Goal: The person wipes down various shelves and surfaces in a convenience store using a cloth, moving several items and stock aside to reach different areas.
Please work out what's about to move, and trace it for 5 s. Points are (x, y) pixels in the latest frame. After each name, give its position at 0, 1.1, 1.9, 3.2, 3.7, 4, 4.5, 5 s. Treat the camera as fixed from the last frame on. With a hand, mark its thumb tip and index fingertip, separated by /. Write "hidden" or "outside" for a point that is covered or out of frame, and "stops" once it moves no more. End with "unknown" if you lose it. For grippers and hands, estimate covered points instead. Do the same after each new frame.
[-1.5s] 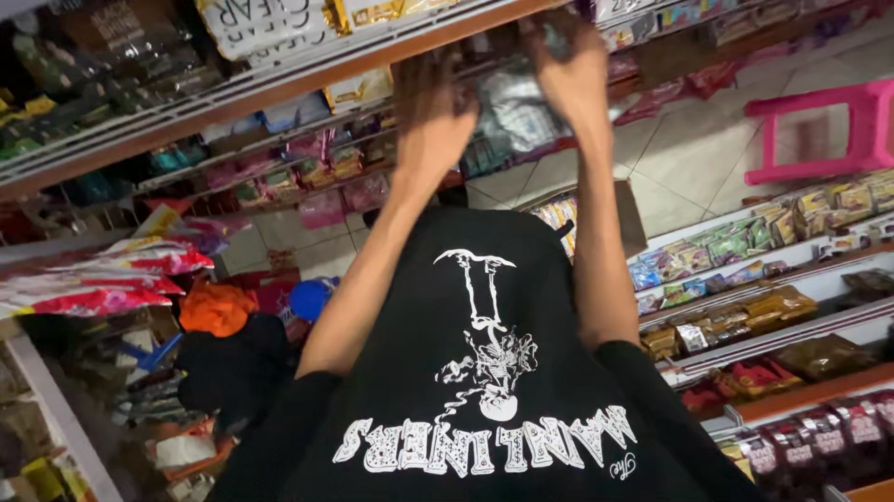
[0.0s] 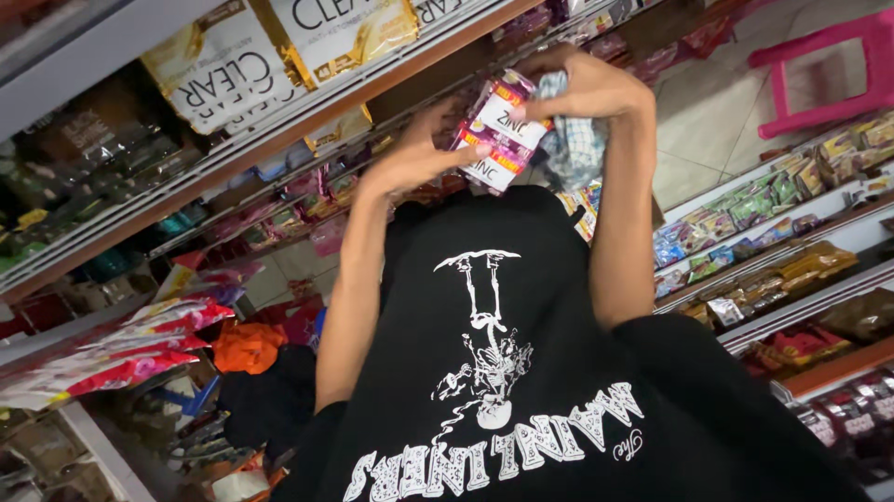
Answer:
blue-and-white checked cloth: (570, 137) (552, 108) (561, 43) (495, 103) (549, 85) (470, 112) (426, 137) (370, 164)
bunch of purple-and-white Zinc shampoo sachets: (500, 132) (527, 51) hidden hidden hidden hidden hidden hidden
left hand: (483, 153)/(456, 97) (513, 78)/(483, 43) (522, 18)/outside (488, 62)/(471, 29) (487, 55)/(475, 36) (427, 151)/(423, 116) (373, 190)/(392, 182) (375, 180)/(385, 157)
right hand: (523, 114)/(522, 62) (542, 55)/(554, 29) (575, 12)/outside (516, 92)/(486, 76) (569, 77)/(588, 62) (472, 104)/(488, 87) (437, 128)/(443, 108) (391, 163)/(386, 165)

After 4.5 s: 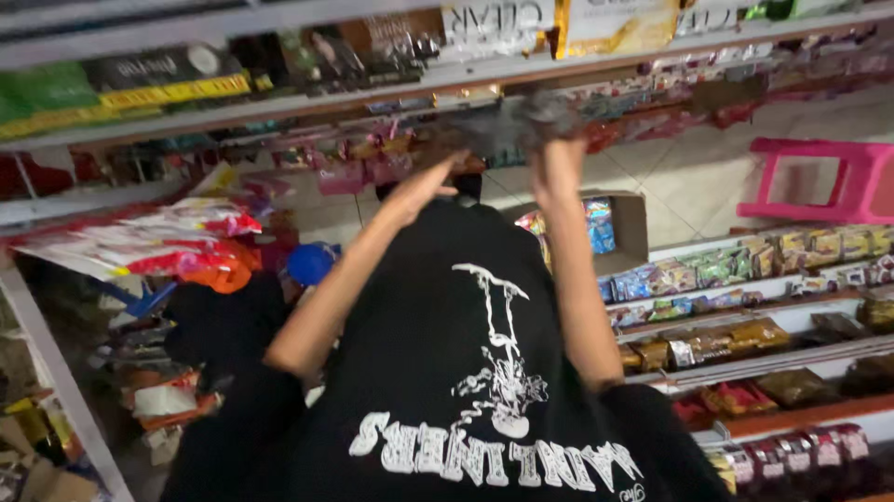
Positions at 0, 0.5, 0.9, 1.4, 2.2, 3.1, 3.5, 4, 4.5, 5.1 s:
blue-and-white checked cloth: (520, 123) (461, 130) (347, 146) (346, 148) (255, 158) (630, 301) (591, 489) outside outside outside
left hand: (457, 156)/(467, 153) (471, 148)/(475, 128) (323, 154)/(333, 137) (335, 158)/(331, 146) (295, 83)/(287, 84) (630, 291)/(671, 279) (594, 477)/(617, 483) outside outside outside
right hand: (537, 118)/(547, 101) (482, 136)/(471, 135) (528, 128)/(511, 114) (490, 154)/(475, 150) (555, 143)/(541, 130) (617, 303)/(643, 288) (578, 489)/(586, 486) outside outside outside

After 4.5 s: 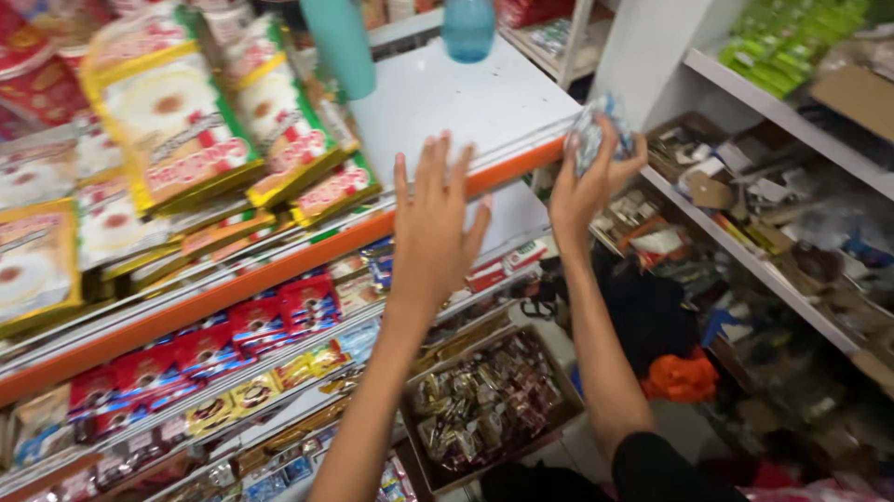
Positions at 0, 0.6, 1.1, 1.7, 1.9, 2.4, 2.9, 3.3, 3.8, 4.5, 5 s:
blue-and-white checked cloth: (598, 135) (496, 79) (425, 74) (412, 90) (410, 145) (448, 135) (485, 126) (514, 119) (487, 113) (518, 108) (497, 73)
left hand: (485, 197)/(463, 147) (472, 163)/(462, 158) (472, 178)/(459, 164) (471, 171)/(455, 163) (473, 167)/(458, 165) (485, 178)/(473, 173) (478, 177)/(465, 163) (465, 185)/(452, 154) (434, 186)/(432, 156) (445, 181)/(421, 167) (441, 168)/(424, 179)
right hand: (564, 141)/(594, 120) (503, 117)/(467, 106) (432, 120)/(394, 102) (436, 132)/(400, 130) (436, 148)/(410, 168) unknown

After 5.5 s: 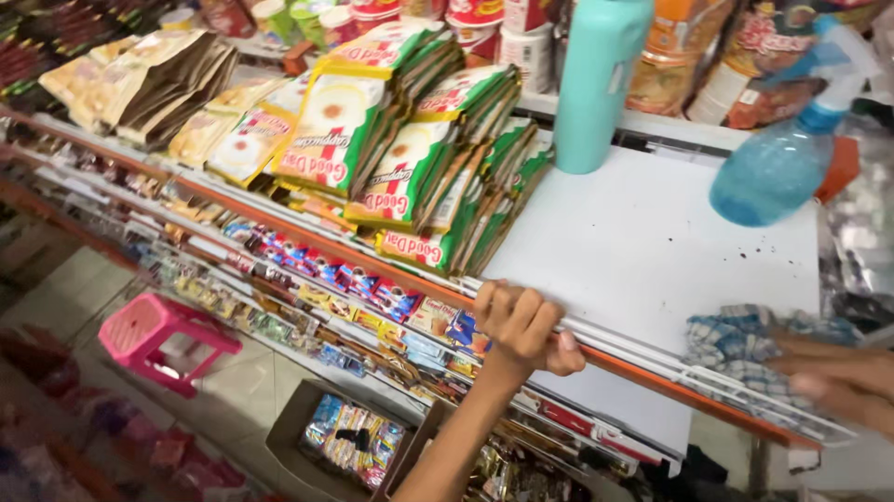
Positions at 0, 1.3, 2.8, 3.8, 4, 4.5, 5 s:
blue-and-white checked cloth: (754, 357) (826, 396) (726, 391) (772, 333) (800, 319) (821, 294) (848, 425)
left hand: (567, 330)/(548, 317) (571, 319)/(559, 313) (556, 356)/(555, 313) (559, 316)/(546, 310) (560, 321)/(541, 315) (573, 320)/(542, 314) (566, 317)/(542, 309)
right hand: (758, 374)/(729, 360) (762, 381)/(787, 361) (712, 361)/(733, 360) (780, 353)/(751, 334) (807, 337)/(791, 307) (838, 321)/(845, 272) (847, 452)/(848, 399)

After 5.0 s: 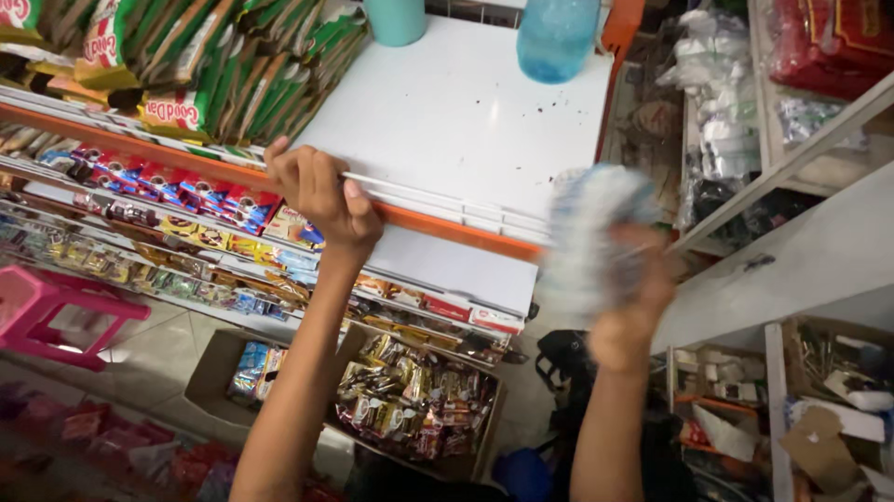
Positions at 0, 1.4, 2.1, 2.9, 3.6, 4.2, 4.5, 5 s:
blue-and-white checked cloth: (594, 240) (127, 143) (115, 140) outside outside (103, 211) (121, 208) (108, 198)
left hand: (356, 179)/(344, 180) (170, 151)/(142, 148) (114, 126)/(88, 127) outside outside (57, 213)/(76, 209) (85, 197)/(102, 202) (73, 185)/(91, 194)
right hand: (590, 261)/(597, 219) (299, 150)/(329, 166) (50, 189)/(55, 175) (96, 144)/(95, 125) (117, 183)/(142, 177) (176, 211)/(189, 200) (187, 209)/(205, 218) (185, 209)/(203, 219)

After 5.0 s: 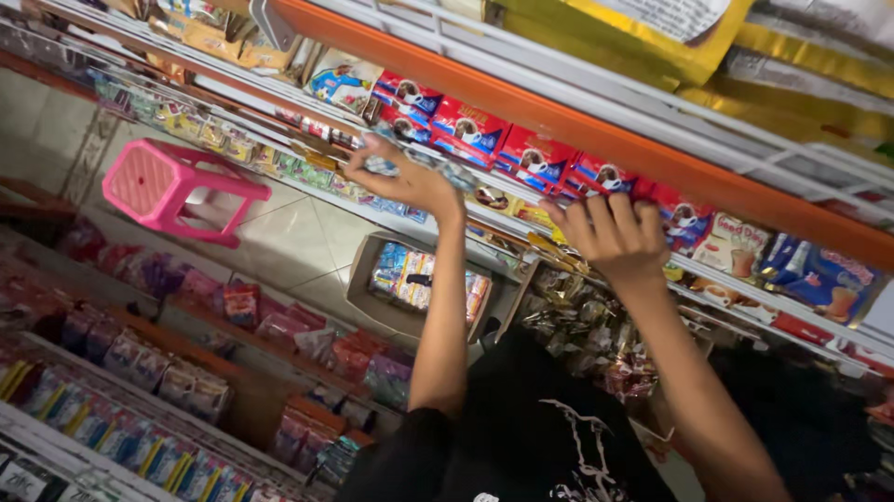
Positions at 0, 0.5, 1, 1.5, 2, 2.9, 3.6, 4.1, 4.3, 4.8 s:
blue-and-white checked cloth: (419, 162) (448, 170) (465, 179) (502, 200) (544, 222) (660, 266) (687, 289) (702, 283) (662, 274) (709, 315)
left hand: (381, 144)/(390, 151) (406, 153)/(412, 160) (431, 167)/(424, 167) (487, 184)/(455, 177) (530, 205)/(516, 200) (652, 283)/(649, 258) (679, 291)/(688, 261) (691, 261)/(728, 216) (641, 278)/(658, 235) (693, 368)/(725, 334)
right hand: (550, 200)/(594, 227) (551, 198)/(593, 225) (549, 193)/(591, 221) (562, 200)/(588, 223) (683, 268)/(713, 254) (687, 234)/(703, 235) (673, 305)/(701, 296) (700, 306)/(708, 283) (658, 290)/(699, 282) (695, 319)/(744, 308)

